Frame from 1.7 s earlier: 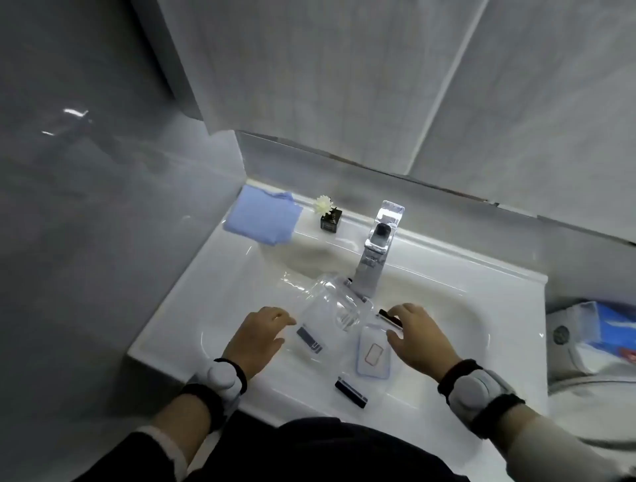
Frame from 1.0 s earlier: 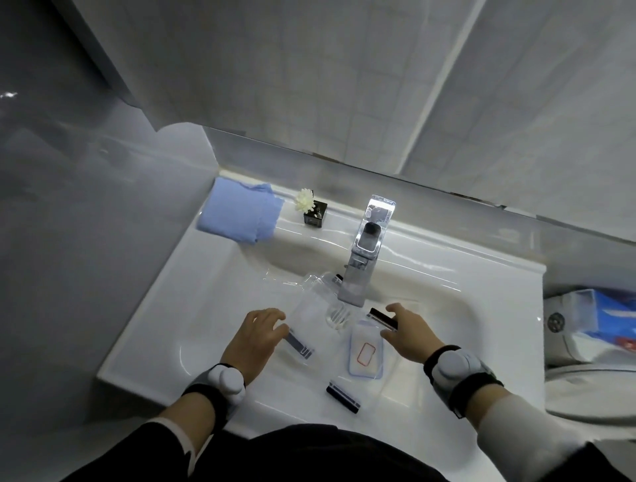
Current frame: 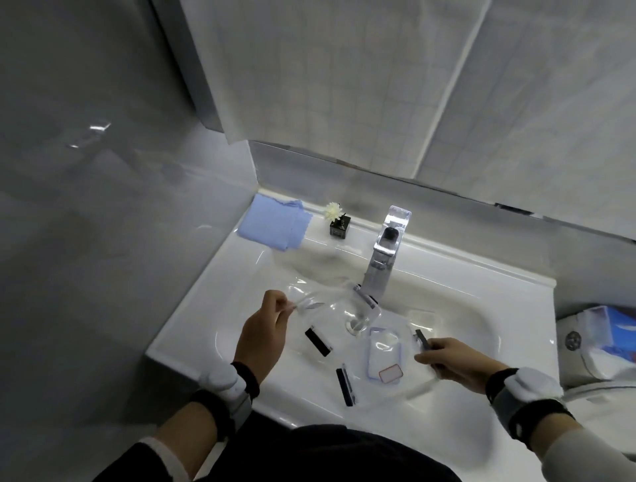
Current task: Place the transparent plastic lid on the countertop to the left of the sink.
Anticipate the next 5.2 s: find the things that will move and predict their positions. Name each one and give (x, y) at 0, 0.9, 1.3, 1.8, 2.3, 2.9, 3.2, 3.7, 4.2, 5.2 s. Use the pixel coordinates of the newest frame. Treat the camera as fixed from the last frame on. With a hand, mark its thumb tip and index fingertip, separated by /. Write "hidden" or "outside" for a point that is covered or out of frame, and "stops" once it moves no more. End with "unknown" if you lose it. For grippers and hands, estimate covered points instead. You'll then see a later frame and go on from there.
clear lid with red label: (333, 310) (296, 323) (296, 331) (296, 320) (301, 317) (295, 313) (274, 315) (210, 333) (192, 339) (181, 337)
clear box with black latches and red label: (386, 368) (324, 326) (311, 330) (301, 328) (301, 322) (294, 319) (274, 320) (213, 339) (198, 346) (189, 342)
left hand: (289, 306)/(284, 306) (248, 322)/(250, 324) (249, 326)/(250, 327) (251, 319)/(252, 321) (255, 315)/(251, 309) (252, 318)/(236, 316) (229, 324)/(223, 314) (164, 334)/(160, 322) (165, 350)/(154, 333) (188, 338)/(183, 322)
right hand: (415, 362)/(420, 364) (355, 332)/(349, 328) (338, 334)/(338, 334) (339, 323)/(326, 328) (336, 330)/(332, 328) (330, 324)/(331, 323) (305, 334)/(305, 340) (241, 354)/(248, 363) (221, 359)/(227, 366) (249, 337)/(251, 356)

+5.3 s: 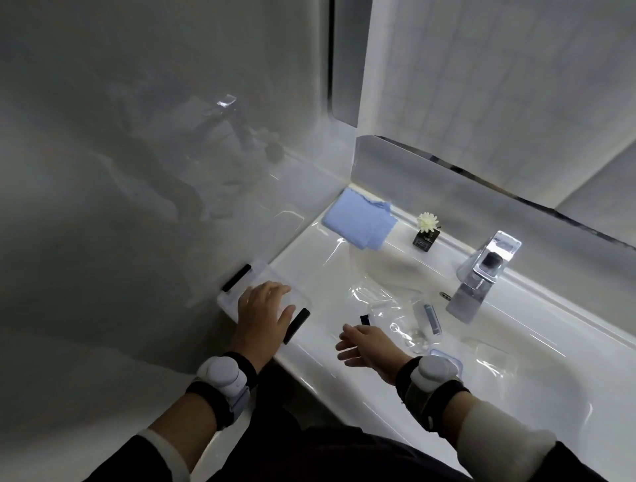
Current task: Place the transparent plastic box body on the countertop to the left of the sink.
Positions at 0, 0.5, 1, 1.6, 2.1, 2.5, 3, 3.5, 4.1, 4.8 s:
plain clear lid: (375, 301) (375, 301) (375, 301) (373, 313) (383, 307) (370, 302) (359, 277) (368, 265) (375, 265) (363, 243)
plain clear box with black latches: (399, 323) (399, 323) (401, 323) (403, 330) (405, 344) (383, 334) (376, 290) (372, 273) (375, 270) (364, 249)
left hand: (290, 306)/(287, 292) (369, 325)/(368, 316) (356, 330)/(347, 313) (345, 328)/(347, 324) (362, 311)/(363, 310) (374, 325)/(371, 315) (372, 331)/(379, 321) (342, 247)/(343, 255) (349, 251)/(345, 249) (334, 251)/(334, 243)
right hand: (344, 325)/(338, 341) (418, 347)/(411, 350) (417, 340)/(417, 353) (424, 352)/(420, 356) (433, 351)/(434, 353) (407, 336)/(405, 341) (405, 306)/(408, 314) (409, 284)/(411, 294) (412, 279)/(418, 292) (432, 262)/(423, 248)

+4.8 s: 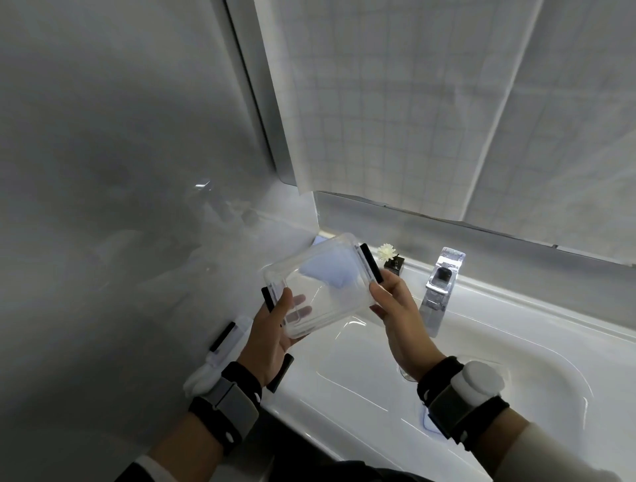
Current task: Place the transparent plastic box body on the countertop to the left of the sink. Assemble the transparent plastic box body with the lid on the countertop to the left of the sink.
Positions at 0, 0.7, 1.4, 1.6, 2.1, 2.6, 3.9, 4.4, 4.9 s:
plain clear lid: (321, 281) (291, 303) (245, 335) (244, 340) (239, 342) stops
plain clear box with black latches: (323, 286) (292, 309) (248, 341) (245, 347) (241, 348) stops
small blue-rimmed lid: (430, 421) (430, 421) (430, 421) (430, 421) (430, 421) (430, 421) (430, 421) (414, 384) (392, 371)
small clear box body: (485, 371) (485, 371) (485, 371) (485, 371) (485, 371) (485, 371) (485, 371) (453, 385) (428, 391)
left hand: (290, 292)/(295, 286) (258, 295)/(246, 297) (217, 338)/(200, 321) (215, 348)/(197, 337) (212, 354)/(195, 346) (226, 337)/(220, 323) (417, 403)/(409, 394) (403, 398)/(390, 394) (382, 386)/(383, 391)
right hand: (370, 285)/(368, 274) (332, 319)/(335, 321) (264, 360)/(272, 365) (260, 364)/(267, 371) (257, 365)/(266, 374) (306, 345)/(307, 360) (463, 406)/(469, 403) (441, 419)/(444, 425) (422, 427)/(426, 432)

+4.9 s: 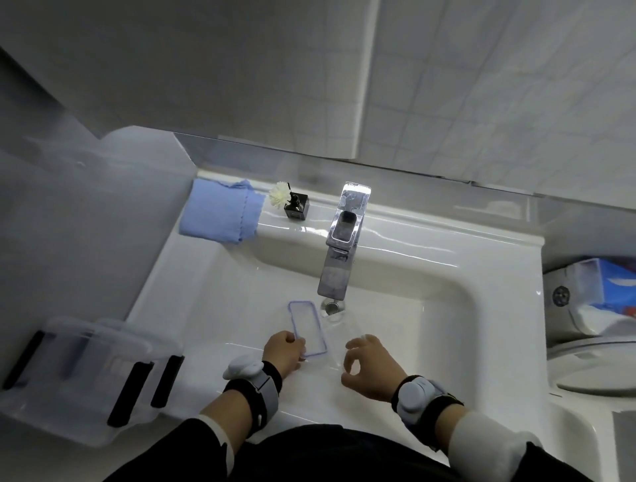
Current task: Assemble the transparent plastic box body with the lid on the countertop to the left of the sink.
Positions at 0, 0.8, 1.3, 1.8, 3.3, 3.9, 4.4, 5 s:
small blue-rimmed lid: (307, 329) (269, 336) (258, 362) (260, 364) (237, 347) (251, 315) (239, 316) (84, 366)
small clear box body: (345, 343) (303, 376) (277, 374) (275, 372) (250, 360) (250, 330) (239, 328) (89, 382)
left hand: (301, 342)/(302, 348) (247, 338)/(253, 347) (237, 357)/(243, 360) (261, 375)/(261, 338) (257, 361)/(234, 306) (257, 364)/(203, 282) (249, 363)/(180, 280) (76, 406)/(59, 345)
right hand: (342, 376)/(347, 378) (299, 354)/(304, 371) (274, 326)/(301, 334) (269, 316)/(280, 322) (259, 305)/(247, 288) (297, 265)/(260, 279) (294, 271)/(256, 279) (141, 337)/(135, 322)

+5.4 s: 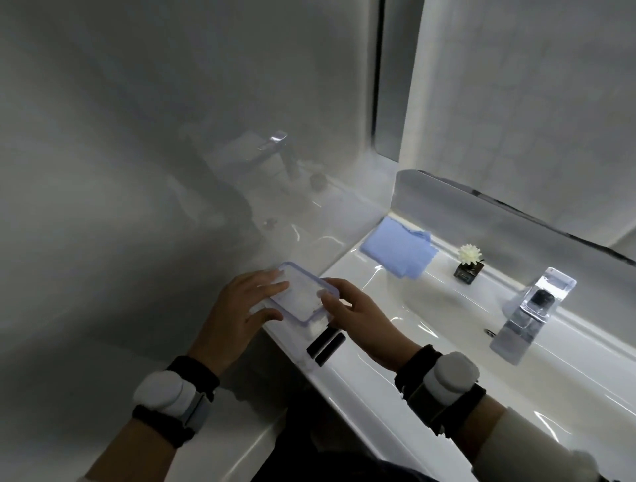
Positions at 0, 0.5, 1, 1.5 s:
small blue-rimmed lid: (298, 292) (283, 294) (280, 298) (288, 300)
small clear box body: (300, 300) (286, 302) (283, 304) (292, 307)
left hand: (285, 310)/(286, 283) (266, 316)/(271, 290) (264, 323)/(266, 295) (290, 316)/(287, 280)
right hand: (323, 293)/(317, 288) (301, 303)/(304, 282) (302, 306)/(305, 283) (324, 298)/(327, 278)

